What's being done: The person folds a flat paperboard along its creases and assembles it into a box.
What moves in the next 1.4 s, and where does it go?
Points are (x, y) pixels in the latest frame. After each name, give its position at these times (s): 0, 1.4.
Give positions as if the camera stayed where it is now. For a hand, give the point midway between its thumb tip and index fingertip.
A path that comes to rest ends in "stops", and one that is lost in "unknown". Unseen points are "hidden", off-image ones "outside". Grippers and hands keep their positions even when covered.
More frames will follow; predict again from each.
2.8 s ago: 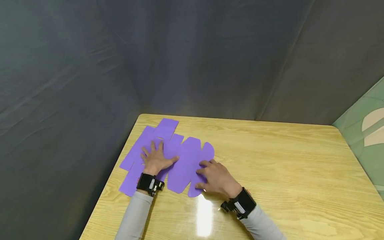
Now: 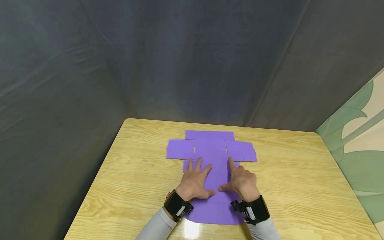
right hand: (229, 174) (220, 140)

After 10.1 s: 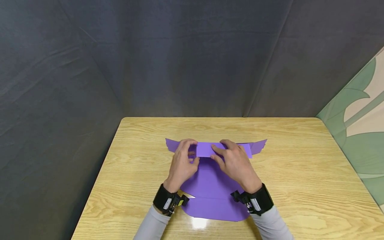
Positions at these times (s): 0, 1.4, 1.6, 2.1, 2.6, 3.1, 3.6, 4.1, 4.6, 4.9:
left hand: (202, 151) (187, 157) (187, 157) (190, 157) (194, 157) (198, 156) (198, 156) (201, 158) (199, 157) (197, 156)

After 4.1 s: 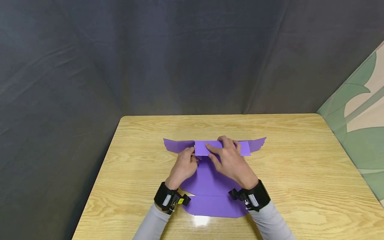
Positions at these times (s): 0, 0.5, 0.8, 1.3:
left hand: (200, 156) (199, 155) (196, 154) (193, 153)

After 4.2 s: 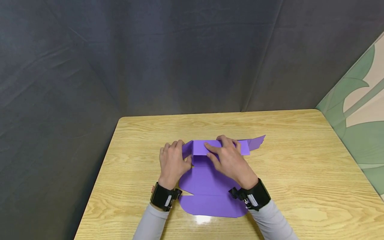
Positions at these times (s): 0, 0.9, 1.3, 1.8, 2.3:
left hand: (191, 151) (195, 155) (198, 158) (198, 155) (201, 150)

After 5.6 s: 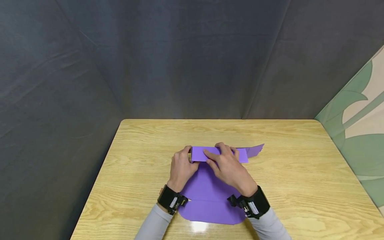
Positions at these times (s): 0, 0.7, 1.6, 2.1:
left hand: (200, 154) (198, 154) (195, 154) (191, 152)
right hand: (210, 157) (210, 157) (214, 155) (229, 156)

